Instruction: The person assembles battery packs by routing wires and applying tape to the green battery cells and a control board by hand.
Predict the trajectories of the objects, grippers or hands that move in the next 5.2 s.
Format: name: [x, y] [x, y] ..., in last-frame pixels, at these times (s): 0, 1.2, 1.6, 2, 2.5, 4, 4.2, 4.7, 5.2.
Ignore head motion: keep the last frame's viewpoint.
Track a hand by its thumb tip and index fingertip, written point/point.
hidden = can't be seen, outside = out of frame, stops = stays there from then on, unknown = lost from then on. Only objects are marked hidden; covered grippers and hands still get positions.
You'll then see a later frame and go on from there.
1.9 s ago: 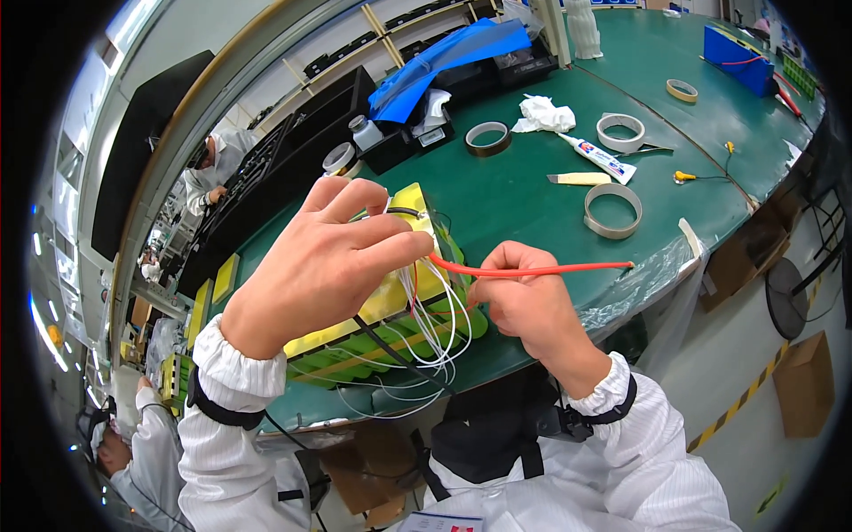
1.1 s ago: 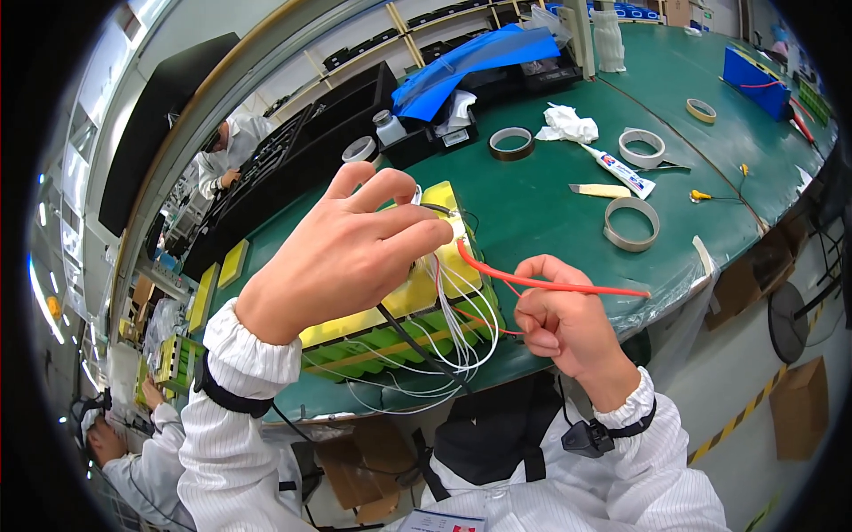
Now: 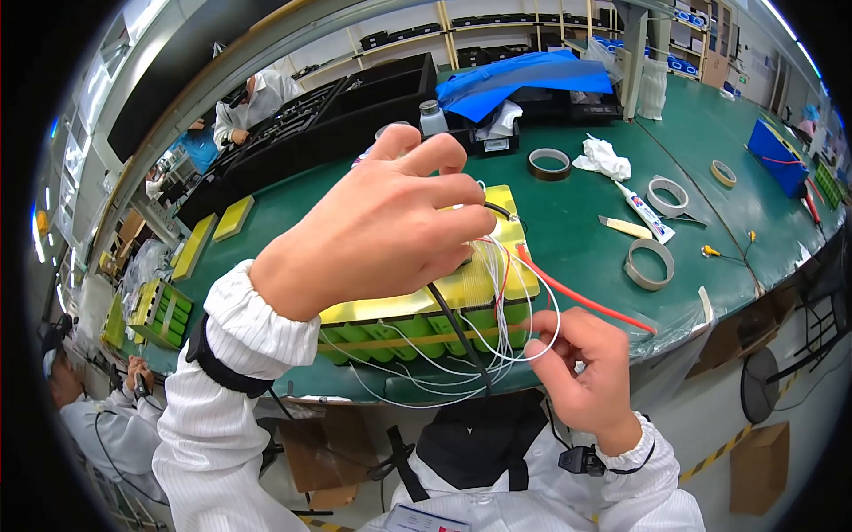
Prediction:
white wire harness with connector: [503, 303] [501, 297] [499, 284] [501, 279] [528, 280] [511, 289] [515, 292] [508, 278] [510, 267]
left hand: [451, 248]/[467, 235] [462, 287]/[458, 284] [414, 283]/[413, 279] [308, 371]/[311, 360] [260, 356]/[263, 355] [480, 400]/[484, 368] [477, 367]/[480, 337] [468, 423]/[472, 406] [434, 416]/[437, 407]
right hand: [524, 350]/[534, 331] [569, 245]/[561, 246] [516, 267]/[521, 260] [490, 258]/[506, 232] [531, 260]/[542, 257] [501, 243]/[509, 247] [500, 244]/[524, 223] [474, 230]/[523, 222] [499, 225]/[522, 238]

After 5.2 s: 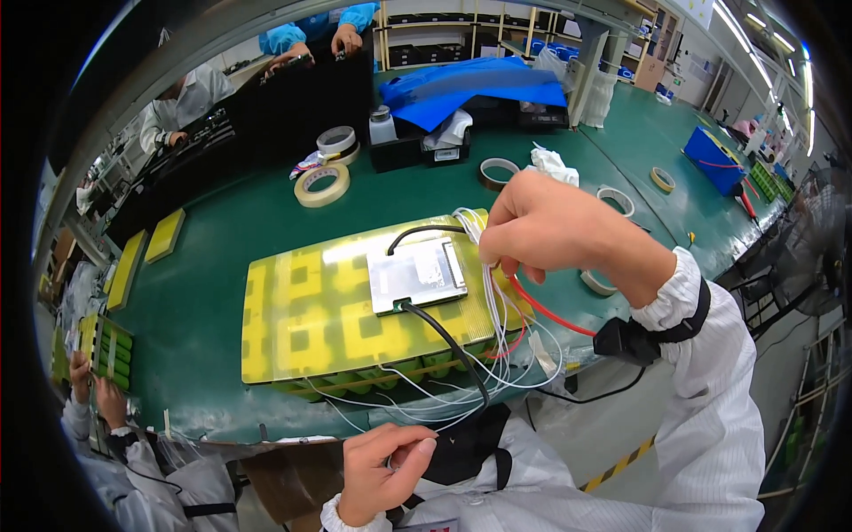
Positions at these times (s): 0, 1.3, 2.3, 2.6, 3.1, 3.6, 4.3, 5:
white wire harness with connector: [494, 295] [496, 306] [500, 316] [504, 314] [504, 318] [497, 325] [497, 325] [504, 338]
left hand: [429, 444]/[430, 435] [405, 444]/[399, 432] [375, 419]/[369, 408] [402, 418]/[398, 404] [414, 415]/[408, 399] [367, 436]/[360, 427] [340, 434]/[330, 418] [489, 387]/[471, 368]
right hand: [485, 255]/[502, 265] [475, 236]/[491, 209] [487, 276]/[479, 241] [519, 292]/[510, 268] [533, 291]/[540, 274] [545, 276]/[562, 265] [522, 413]/[532, 411] [468, 388]/[478, 368]

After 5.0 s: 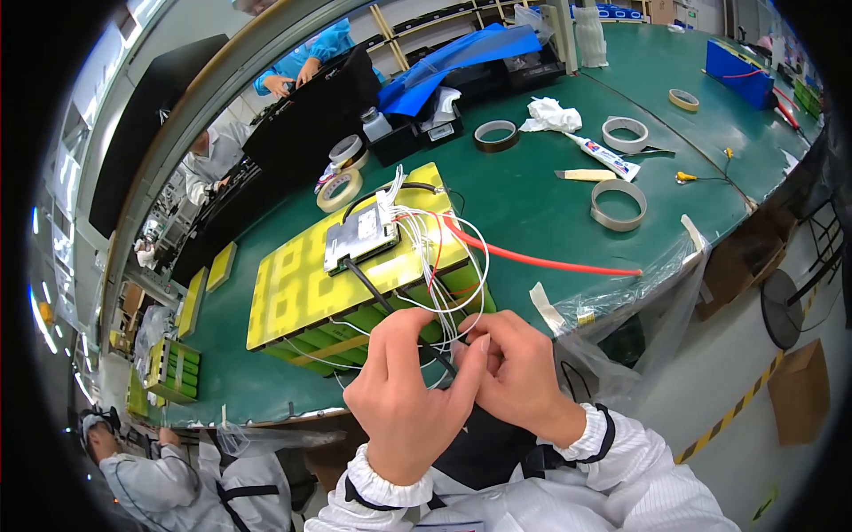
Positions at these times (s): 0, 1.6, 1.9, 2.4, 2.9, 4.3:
white wire harness with connector: [434, 277] [419, 263] [431, 267] [432, 266] [432, 268] [407, 265]
left hand: [464, 343]/[429, 319] [388, 339]/[388, 342] [431, 350]/[414, 348] [460, 359]/[439, 353] [448, 357]/[439, 353] [408, 364]/[403, 350]
right hand: [458, 350]/[468, 327] [498, 252]/[500, 252] [504, 253]/[510, 240] [498, 274]/[509, 244] [492, 292]/[505, 249] [525, 299]/[530, 283]

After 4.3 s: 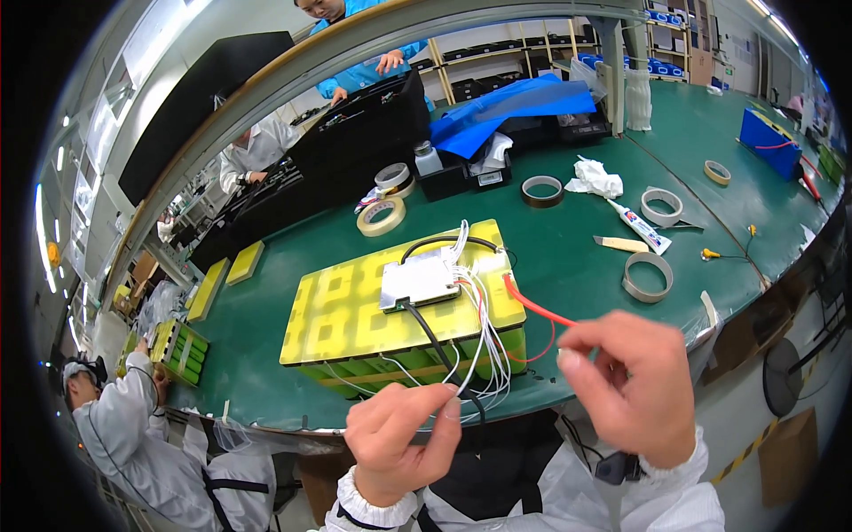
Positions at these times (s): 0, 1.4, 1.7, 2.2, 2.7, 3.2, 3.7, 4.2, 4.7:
white wire harness with connector: [486, 326] [495, 312] [478, 326] [488, 327] [466, 329] [465, 342] [503, 333] [517, 331] [511, 315]
left hand: [445, 402]/[446, 390] [427, 321]/[435, 301] [445, 282]/[484, 263] [434, 292]/[486, 271] [444, 299]/[464, 291] [435, 312]/[461, 313] [494, 304]/[505, 293] [501, 298]/[518, 288] [421, 224]/[444, 208]
right hand: [564, 360]/[570, 346] [514, 270]/[517, 245] [515, 301]/[519, 273] [543, 342]/[538, 326] [510, 356]/[512, 343] [503, 366]/[500, 352] [474, 370]/[524, 331] [484, 360]/[537, 322] [503, 350]/[553, 307]

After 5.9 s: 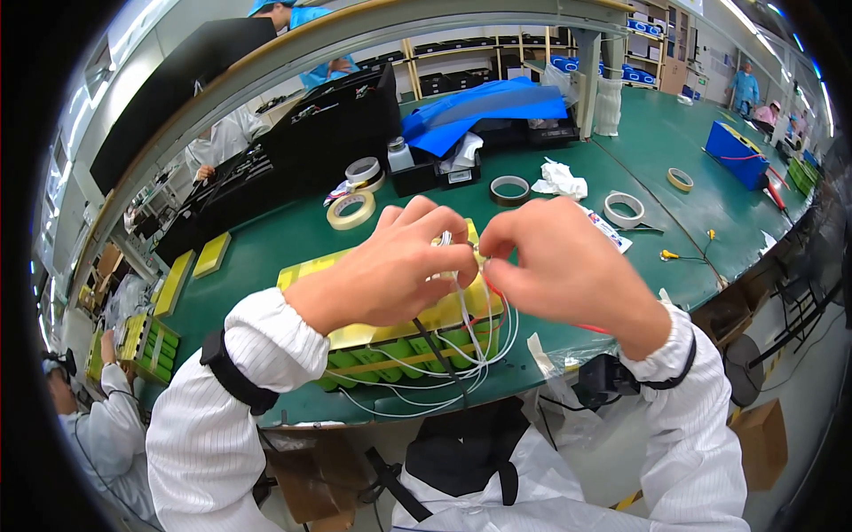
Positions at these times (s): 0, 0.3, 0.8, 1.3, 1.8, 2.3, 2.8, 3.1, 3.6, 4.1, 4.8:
white wire harness with connector: [473, 313] [471, 308] [469, 305] [472, 330] [483, 321] [481, 301] [482, 306] [481, 317] [478, 311] [475, 304] [466, 304]
left hand: [446, 289]/[456, 286] [445, 297]/[456, 284] [441, 286]/[457, 270] [446, 278]/[459, 255] [468, 360]/[467, 333] [487, 367]/[488, 352] [452, 287]/[455, 276] [471, 279]/[463, 278] [473, 284]/[475, 295] [465, 283]/[466, 287] [455, 282]/[451, 294]
right hand: [497, 256]/[491, 244] [490, 290]/[480, 286] [487, 270]/[491, 266] [467, 276]/[477, 266] [477, 267]/[479, 247] [491, 257]/[495, 254] [466, 261]/[473, 239] [469, 262]/[473, 234] [478, 263]/[477, 227] [458, 252]/[473, 215] [466, 259]/[466, 215]

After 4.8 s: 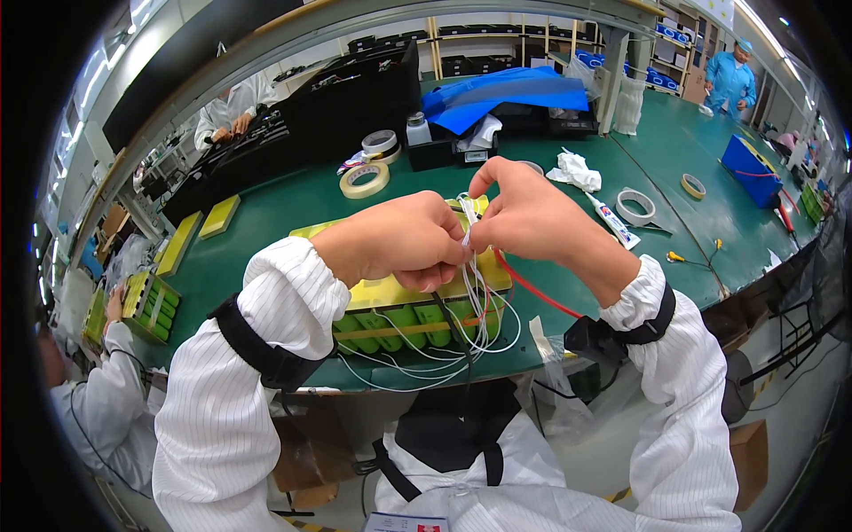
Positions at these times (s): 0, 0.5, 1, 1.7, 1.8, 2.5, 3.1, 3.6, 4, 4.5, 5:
left hand: [465, 256]/[459, 268] [464, 249]/[454, 253] [465, 261]/[459, 245] [461, 244]/[456, 206] [457, 241]/[452, 197] [458, 255]/[472, 211] [448, 233]/[451, 204] [416, 333]/[407, 310] [492, 337]/[483, 322] [465, 340]/[459, 333] [473, 390]/[466, 369]
right hand: [478, 234]/[481, 192] [483, 249]/[478, 202] [480, 247]/[484, 204] [480, 246]/[479, 210] [481, 256]/[482, 220] [481, 262]/[490, 272] [484, 261]/[501, 270] [487, 258]/[496, 267] [486, 263]/[493, 270] [492, 227]/[471, 215] [487, 233]/[481, 241]

